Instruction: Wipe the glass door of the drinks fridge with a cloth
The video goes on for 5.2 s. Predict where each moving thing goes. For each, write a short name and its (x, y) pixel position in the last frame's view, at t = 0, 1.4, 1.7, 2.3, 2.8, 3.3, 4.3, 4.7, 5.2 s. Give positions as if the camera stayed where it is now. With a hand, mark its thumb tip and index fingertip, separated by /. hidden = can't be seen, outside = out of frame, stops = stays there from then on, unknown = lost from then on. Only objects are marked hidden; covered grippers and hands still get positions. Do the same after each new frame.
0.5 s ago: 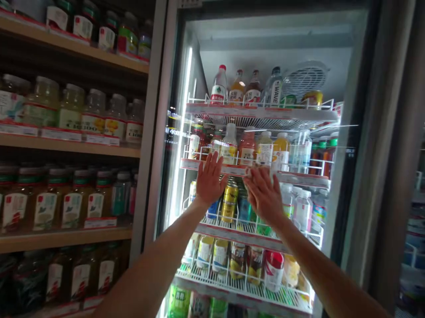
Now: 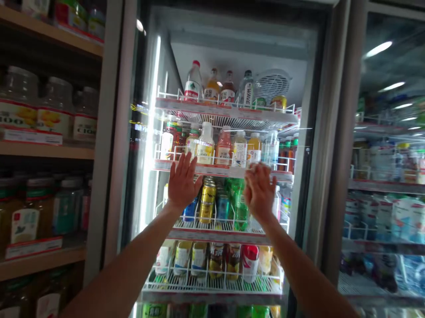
small crumpled beige cloth: (258, 173) (265, 205) (280, 214) (265, 227) (250, 235) (237, 228) (269, 185) (267, 180) (243, 203)
left hand: (202, 176)/(197, 156) (211, 197)/(210, 179) (211, 198)/(210, 180) (210, 200)/(210, 183) stops
right hand: (246, 184)/(245, 170) (257, 214)/(262, 199) (262, 222)/(267, 207) (256, 239)/(258, 224) (250, 248)/(248, 232) (243, 237)/(235, 222) (254, 203)/(257, 187) (256, 195)/(257, 180) (243, 217)/(234, 204)

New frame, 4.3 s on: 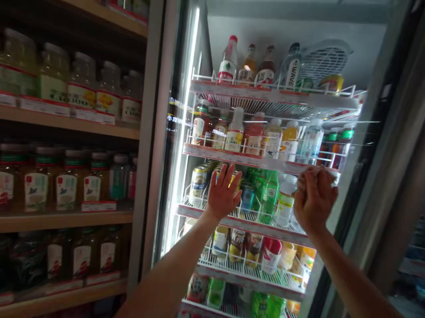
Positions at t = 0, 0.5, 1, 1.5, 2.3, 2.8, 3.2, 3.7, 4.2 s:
small crumpled beige cloth: (312, 179) (309, 174) (277, 195) (271, 202) (318, 193) (305, 185) (294, 179) (282, 171) (333, 206)
left hand: (240, 191)/(241, 173) (240, 190)/(240, 173) (240, 190)/(240, 173) (240, 190)/(241, 173) (242, 191)/(241, 173) (243, 192)/(243, 173) (242, 192)/(242, 173) (202, 177)/(198, 160) (199, 178)/(196, 160)
right hand: (290, 197)/(296, 180) (293, 189)/(297, 173) (275, 209)/(267, 194) (273, 208)/(263, 196) (306, 200)/(305, 184) unknown

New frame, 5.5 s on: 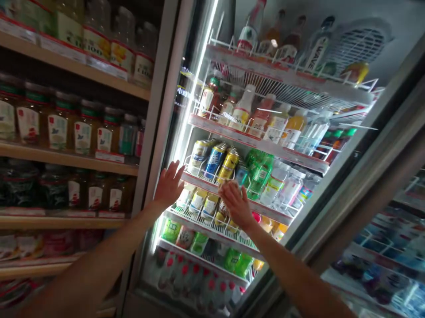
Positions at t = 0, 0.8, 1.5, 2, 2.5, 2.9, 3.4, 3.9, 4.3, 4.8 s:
small crumpled beige cloth: (227, 189) (200, 177) (192, 167) (224, 180) (275, 191) (305, 211) (301, 206) (288, 196) (291, 191) (289, 189)
left hand: (182, 181)/(185, 166) (162, 183)/(170, 169) (164, 179)/(171, 166) (193, 190)/(198, 174) (206, 187)/(207, 171) (206, 186)/(207, 171) (206, 187)/(207, 171) (205, 187)/(209, 172) (204, 175)/(202, 157) (204, 175)/(201, 157)
right hand: (227, 197)/(220, 187) (200, 189)/(192, 178) (184, 183)/(181, 170) (220, 190)/(221, 176) (260, 197)/(267, 184) (288, 209)/(302, 198) (284, 205)/(299, 195) (274, 197)/(288, 184) (276, 192)/(288, 182) (275, 192)/(286, 180)

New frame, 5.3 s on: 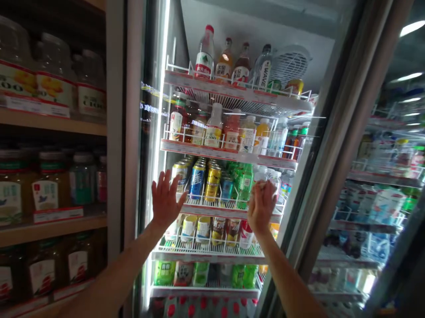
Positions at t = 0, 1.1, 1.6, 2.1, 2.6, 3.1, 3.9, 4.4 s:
small crumpled beige cloth: (262, 189) (269, 174) (279, 175) (260, 173) (242, 170) (230, 171) (234, 175) (242, 162)
left hand: (185, 192)/(179, 174) (182, 192)/(179, 175) (181, 189)/(175, 171) (182, 185)/(174, 167) stops
right hand: (255, 198)/(256, 185) (255, 182)/(260, 168) (265, 179)/(271, 166) unknown

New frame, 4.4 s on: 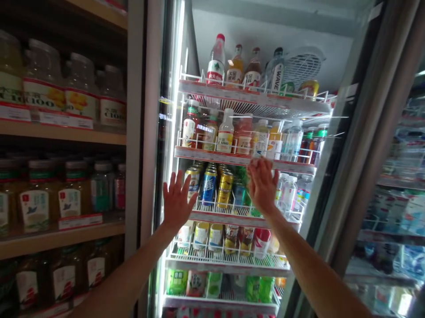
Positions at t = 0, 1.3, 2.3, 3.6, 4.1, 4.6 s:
small crumpled beige cloth: (259, 167) (256, 148) (161, 161) (309, 125) (320, 118) (304, 111)
right hand: (247, 181)/(246, 166) (242, 167)/(242, 150) (165, 168)/(153, 162) (299, 135)/(302, 118) (304, 125)/(310, 109) unknown

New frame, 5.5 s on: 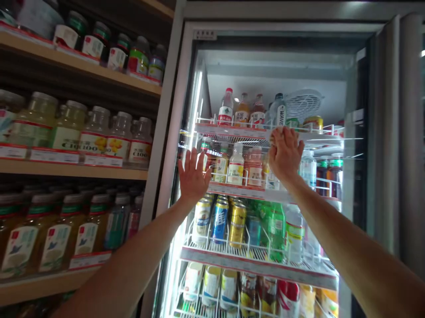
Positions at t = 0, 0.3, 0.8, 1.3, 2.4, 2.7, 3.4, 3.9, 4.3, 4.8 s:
small crumpled beige cloth: (280, 137) (245, 154) (274, 145) (289, 141) (182, 159) (188, 138) (245, 146) (274, 168) (284, 179) (307, 185)
left hand: (210, 169)/(203, 152) (210, 169)/(203, 152) (210, 169)/(203, 153) (210, 169)/(204, 153) (174, 175)/(178, 162) (169, 169)/(169, 155) (203, 167)/(199, 152) (211, 172)/(207, 154) (212, 173)/(208, 155) (224, 185)/(222, 165)
right hand: (265, 151)/(265, 135) (246, 165)/(239, 152) (262, 157)/(257, 142) (275, 154)/(274, 139) (190, 163)/(179, 156) (189, 152)/(179, 144) (237, 166)/(229, 152) (274, 178)/(266, 165) (284, 188)/(276, 174) (307, 193)/(301, 178)

